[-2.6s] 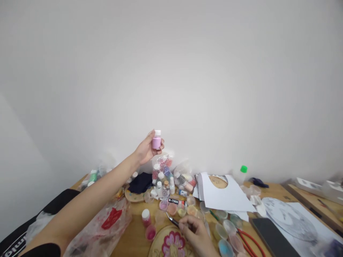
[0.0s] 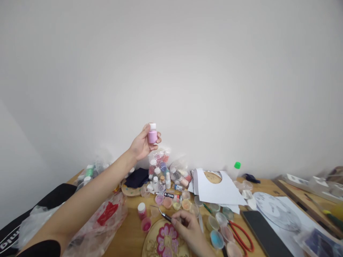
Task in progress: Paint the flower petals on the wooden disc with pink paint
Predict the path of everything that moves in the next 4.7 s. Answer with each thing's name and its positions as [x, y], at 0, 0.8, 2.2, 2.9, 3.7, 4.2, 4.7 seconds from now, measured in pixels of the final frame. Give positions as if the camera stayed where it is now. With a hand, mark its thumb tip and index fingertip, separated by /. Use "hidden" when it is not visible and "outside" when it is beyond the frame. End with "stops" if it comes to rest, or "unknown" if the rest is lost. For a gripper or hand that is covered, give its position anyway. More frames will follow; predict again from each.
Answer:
light pink paint jar with white cap: [153, 134] [154, 134] [154, 136] [153, 137] [130, 171] [130, 177] [133, 176]
left hand: [152, 122]/[152, 129] [150, 126]/[159, 128] [147, 124]/[161, 129] [149, 128]/[156, 132] [125, 156]/[133, 162] [132, 161]/[135, 171] [127, 158]/[135, 167]

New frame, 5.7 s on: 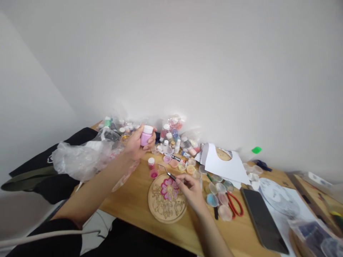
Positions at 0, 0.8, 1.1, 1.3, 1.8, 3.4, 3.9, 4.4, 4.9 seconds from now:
light pink paint jar with white cap: [146, 136] [135, 158] [141, 158] [144, 157] [146, 155] stops
dark pink paint jar with white cap: [152, 163] [152, 163] [152, 163] [152, 163] [152, 163] [152, 163] [150, 159] [151, 157] [152, 157]
left hand: [151, 118]/[154, 133] [138, 155]/[134, 154] [147, 160]/[143, 153] [148, 158]/[143, 151] [98, 162]/[118, 162] [101, 182]/[94, 173] [152, 160]/[151, 153] [152, 162]/[152, 150] [153, 183]/[154, 169]

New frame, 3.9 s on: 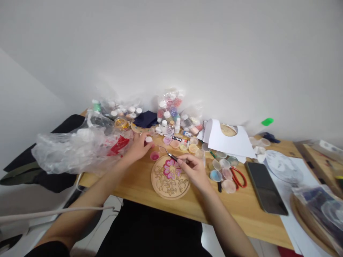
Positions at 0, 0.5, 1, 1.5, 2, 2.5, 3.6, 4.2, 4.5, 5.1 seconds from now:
dark-handled palette knife: [174, 158] [175, 156] [176, 156] [191, 146] [204, 124] hidden [127, 83] [134, 98] [148, 114] [152, 105]
small clear cup of pink paint: [155, 156] [155, 156] [154, 156] [161, 130] [158, 108] [142, 105] [135, 105] [140, 111] [142, 111] [138, 108]
left hand: [151, 143]/[150, 136] [152, 144]/[150, 132] [155, 164]/[155, 151] [163, 135]/[163, 127] [159, 115]/[157, 100] [141, 113]/[150, 105] [125, 109]/[144, 104] [146, 124]/[141, 101] [148, 123]/[142, 101] [146, 119]/[137, 96]
right hand: [175, 160]/[174, 162] [176, 159]/[176, 160] [178, 158]/[178, 159] [192, 146]/[190, 149] [213, 125]/[212, 126] unknown

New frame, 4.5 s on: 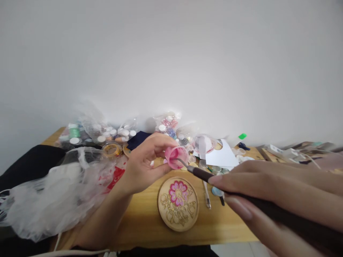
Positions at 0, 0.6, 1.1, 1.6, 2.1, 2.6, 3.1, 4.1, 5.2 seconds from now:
dark-handled palette knife: [236, 191] [237, 183] [238, 184] [238, 187] [235, 183] [234, 189] [234, 194] [226, 198] hidden
small clear cup of pink paint: [176, 157] [173, 155] [174, 157] [174, 157] [172, 156] [168, 154] [172, 151] [171, 148] [170, 147]
left hand: [180, 167]/[179, 149] [178, 163]/[175, 146] [180, 165]/[178, 147] [180, 165]/[178, 148] [177, 164]/[177, 146] [178, 170]/[177, 146] [178, 165]/[179, 142] [177, 162]/[177, 141] [176, 161]/[176, 139]
right hand: [240, 188]/[212, 186] [226, 185]/[207, 180] [226, 184]/[206, 178] [231, 197]/[210, 186] [231, 199]/[209, 183] unknown

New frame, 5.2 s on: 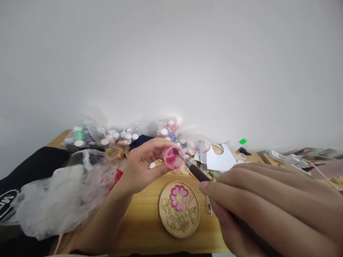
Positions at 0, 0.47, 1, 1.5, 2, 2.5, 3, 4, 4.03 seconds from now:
dark-handled palette knife: hidden [202, 181] [201, 184] [201, 187] [200, 181] [201, 180] [223, 197] [229, 190] [229, 190]
left hand: [178, 168]/[179, 148] [177, 168]/[179, 149] [177, 170]/[176, 151] [179, 173]/[177, 153] [179, 173]/[179, 154] stops

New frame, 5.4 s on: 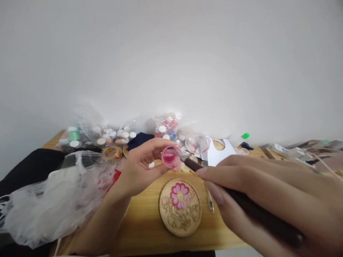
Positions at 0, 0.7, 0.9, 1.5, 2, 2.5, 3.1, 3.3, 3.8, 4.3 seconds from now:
dark-handled palette knife: [228, 191] [233, 191] [230, 190] [232, 188] [227, 199] [226, 208] [235, 190] [236, 183] [214, 165] [230, 174]
small clear cup of pink paint: [172, 157] [174, 158] [172, 157] [172, 155] [173, 155] [174, 158] [174, 158] [174, 159] [173, 156] [182, 160]
left hand: [180, 167]/[179, 148] [173, 160]/[182, 149] [171, 159]/[179, 147] [176, 163]/[178, 145] [177, 161]/[180, 143] [174, 161]/[184, 145] [171, 161]/[183, 147] [171, 163]/[182, 148] [174, 160]/[180, 145] [185, 165]/[186, 153]
right hand: [213, 190]/[199, 191] [220, 187]/[209, 192] [218, 188]/[205, 188] [215, 186]/[202, 184] [212, 190]/[203, 194] [219, 197]/[198, 195] [219, 191]/[209, 190] [223, 181]/[212, 186] [217, 162]/[214, 165] [238, 172]/[237, 173]

